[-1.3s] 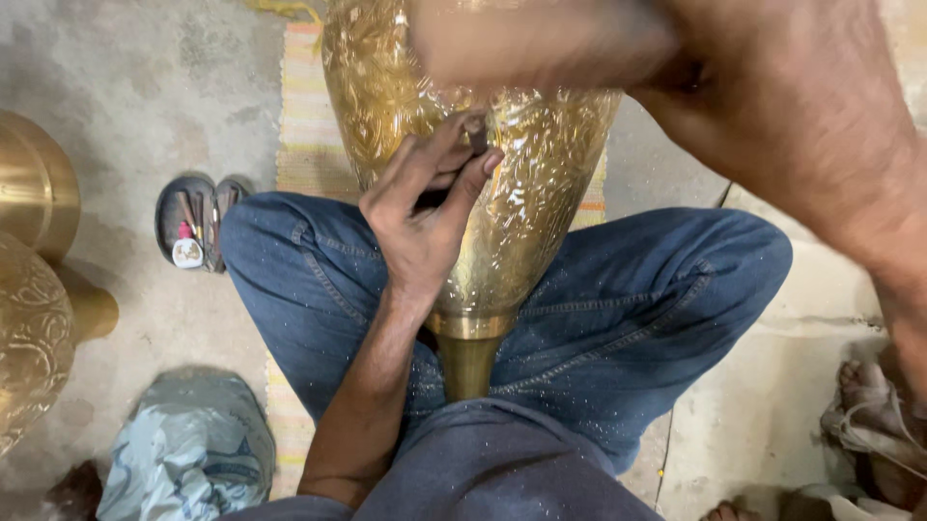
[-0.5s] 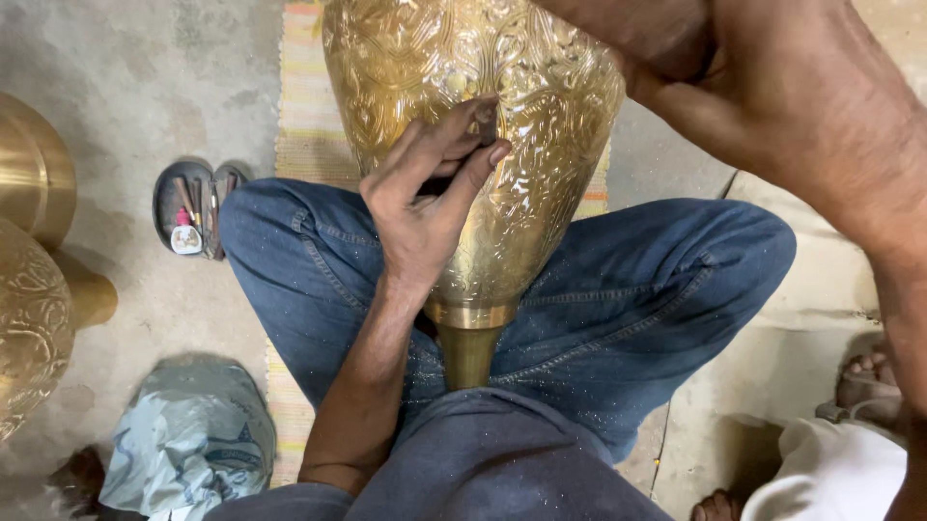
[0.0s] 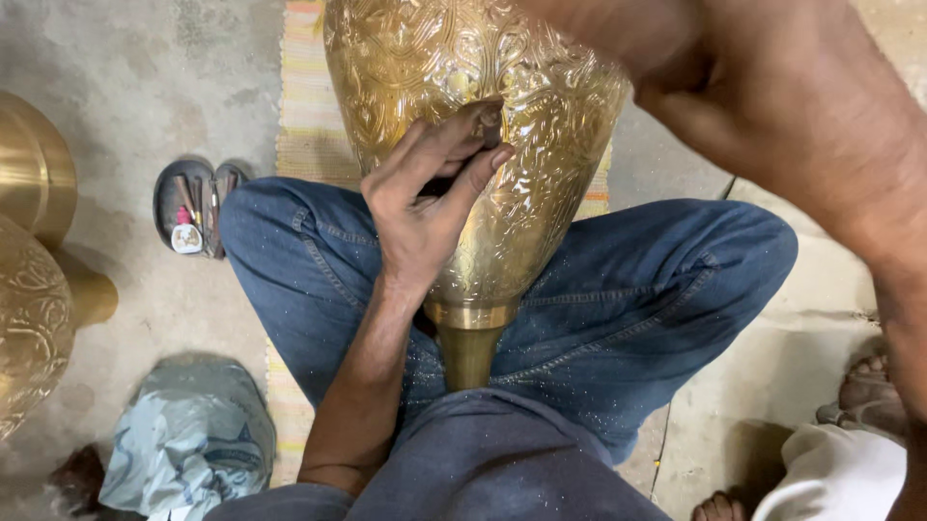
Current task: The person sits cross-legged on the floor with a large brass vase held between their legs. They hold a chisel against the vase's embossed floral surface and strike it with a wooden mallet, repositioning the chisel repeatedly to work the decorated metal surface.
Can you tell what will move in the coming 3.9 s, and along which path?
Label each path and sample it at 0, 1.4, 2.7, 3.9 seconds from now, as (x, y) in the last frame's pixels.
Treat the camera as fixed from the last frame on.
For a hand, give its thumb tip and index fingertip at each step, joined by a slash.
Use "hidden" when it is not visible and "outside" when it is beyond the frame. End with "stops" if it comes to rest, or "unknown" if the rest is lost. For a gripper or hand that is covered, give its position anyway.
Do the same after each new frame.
wooden mallet: (623, 26) (592, 77) (576, 14) (564, 50)
small metal chisel: (490, 127) (496, 144) (469, 152) (476, 148)
left hand: (500, 156)/(478, 114) (506, 164)/(488, 120) (483, 171)/(458, 143) (486, 172)/(464, 145)
right hand: (647, 79)/(670, 45) (667, 68)/(699, 44) (635, 58)/(639, 15) (634, 85)/(663, 44)

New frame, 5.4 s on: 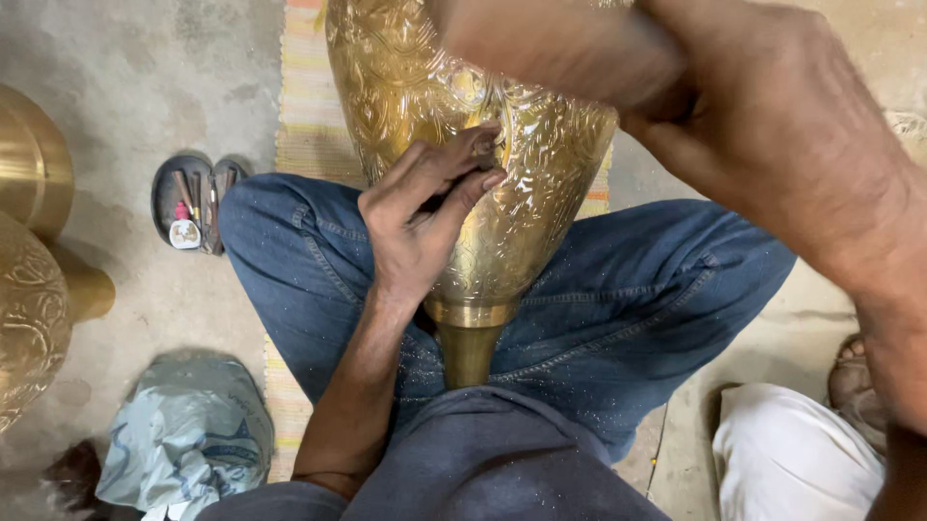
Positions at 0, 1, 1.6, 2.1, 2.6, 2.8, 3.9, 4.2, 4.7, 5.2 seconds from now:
wooden mallet: (572, 51) (615, 158) (703, 136) (635, 150) (612, 161) (610, 156) (629, 150) (619, 150) (680, 136) (775, 118)
small metal chisel: (487, 152) (518, 176) (525, 174) (530, 173) (519, 176) (520, 174) (531, 168) stops
left hand: (491, 180)/(476, 139) (508, 200)/(516, 157) (511, 205)/(522, 156) (514, 203)/(522, 158) (515, 198)/(522, 156) (515, 198)/(521, 155) (520, 194)/(528, 150) stops
right hand: (633, 88)/(649, 64) (636, 208)/(662, 184) (673, 162)/(703, 143) (670, 175)/(695, 155) (662, 167)/(684, 160) (648, 166)/(676, 157) (676, 161)/(697, 145) (662, 167)/(685, 162) (658, 168)/(680, 163) (683, 142)/(708, 131)

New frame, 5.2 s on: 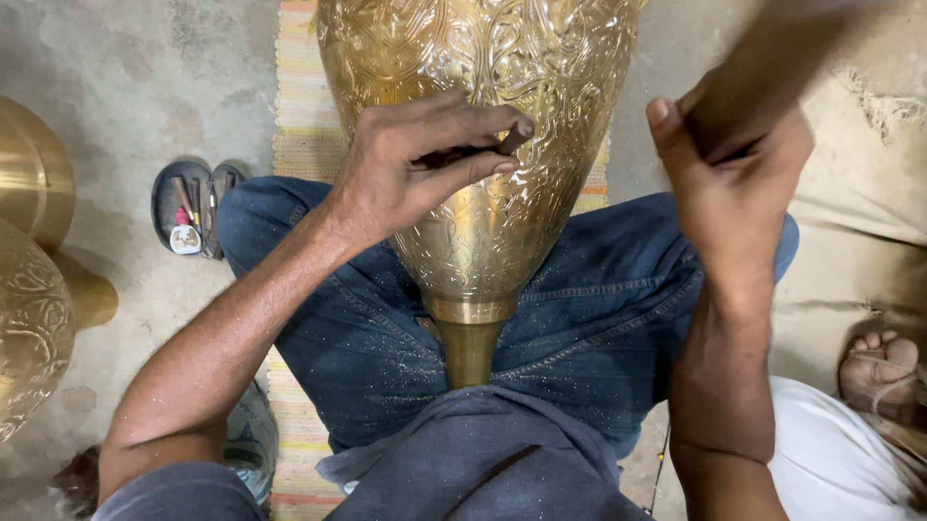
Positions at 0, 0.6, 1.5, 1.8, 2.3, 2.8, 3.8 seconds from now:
wooden mallet: (760, 80) (727, 86) (678, 119) (750, 97) (722, 105) (618, 139) (627, 52)
small metal chisel: (514, 139) (515, 139) (522, 143) (524, 145) (525, 146) (525, 146) (490, 130)
left hand: (499, 167)/(509, 118) (501, 168)/(510, 119) (499, 171)/(517, 124) (503, 171)/(520, 124) (504, 172)/(525, 123) (505, 175)/(526, 130) (486, 160)/(483, 109)
right hand: (667, 112)/(692, 98) (645, 130)/(663, 122) (640, 149)/(656, 143) (627, 144)/(660, 142) (634, 148)/(665, 136) (638, 158)/(655, 150) (682, 86)/(698, 72)

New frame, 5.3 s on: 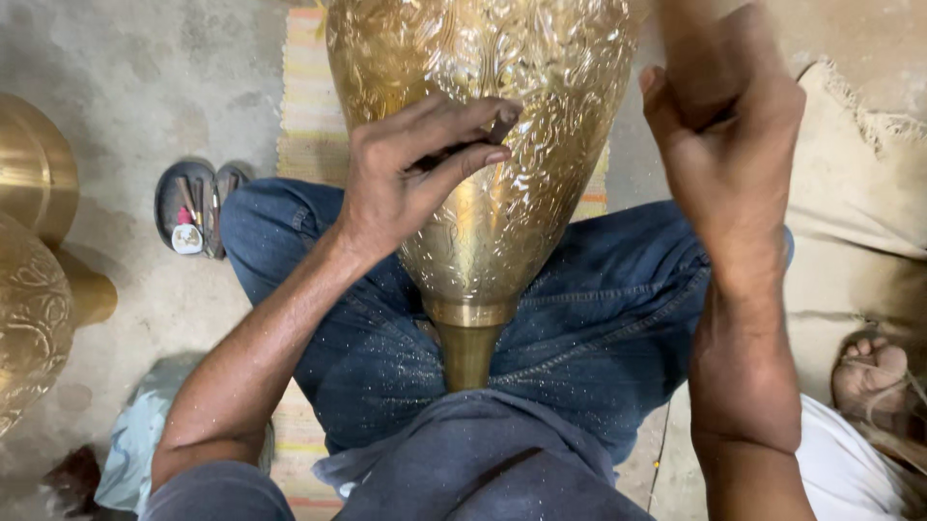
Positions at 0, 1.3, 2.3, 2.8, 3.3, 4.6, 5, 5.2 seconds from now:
wooden mallet: (695, 58) (657, 89) (644, 60) (614, 60) (625, 73) (611, 87) (781, 52) (602, 89)
small metal chisel: (501, 127) (508, 130) (418, 70) (493, 113) (498, 116) (493, 99) (504, 104) (500, 111)
left hand: (496, 156)/(499, 104) (496, 158)/(500, 111) (448, 102)/(436, 59) (490, 145)/(497, 94) (490, 147)/(498, 94) (492, 138)/(499, 93) stops
right hand: (653, 93)/(676, 83) (632, 139)/(653, 126) (670, 118)/(691, 101) (668, 105)/(684, 78) (654, 95)/(674, 86) (668, 113)/(693, 93) (701, 72)/(734, 70) (654, 91)/(683, 81)

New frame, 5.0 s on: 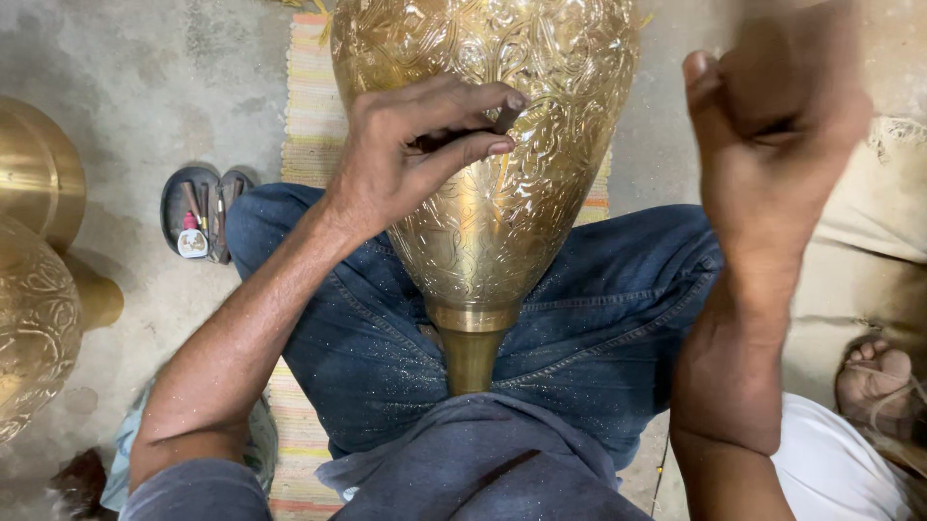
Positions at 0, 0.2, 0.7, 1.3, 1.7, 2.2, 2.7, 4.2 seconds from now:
wooden mallet: (782, 65) (604, 100) (646, 72) (607, 101) (797, 68) (702, 66) (741, 69) (592, 122)
right hand: (703, 84)/(735, 83) (656, 102)/(685, 92) (656, 119)/(681, 109) (677, 102)/(681, 99) (671, 98)/(698, 94) (646, 122)/(669, 104) (645, 106)/(666, 103) (644, 138)/(660, 117)

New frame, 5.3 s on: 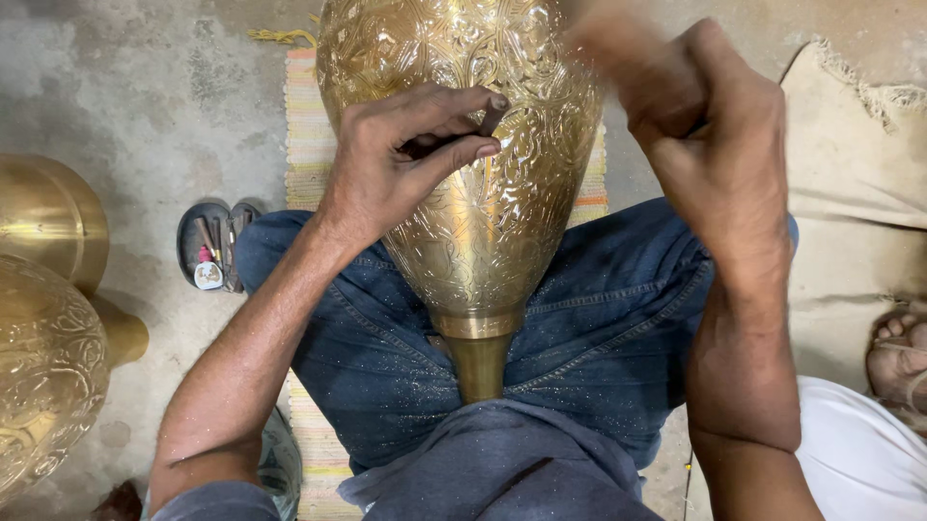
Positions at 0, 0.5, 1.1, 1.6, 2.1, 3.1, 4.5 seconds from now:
wooden mallet: (645, 69) (652, 54) (567, 96) (587, 85) (572, 88) (562, 74) (594, 71)
right hand: (631, 102)/(654, 75) (626, 93)/(663, 80) (618, 124)/(638, 102) (625, 121)/(647, 95) (623, 123)/(641, 104) (610, 83)/(635, 69) (616, 113)/(634, 101)

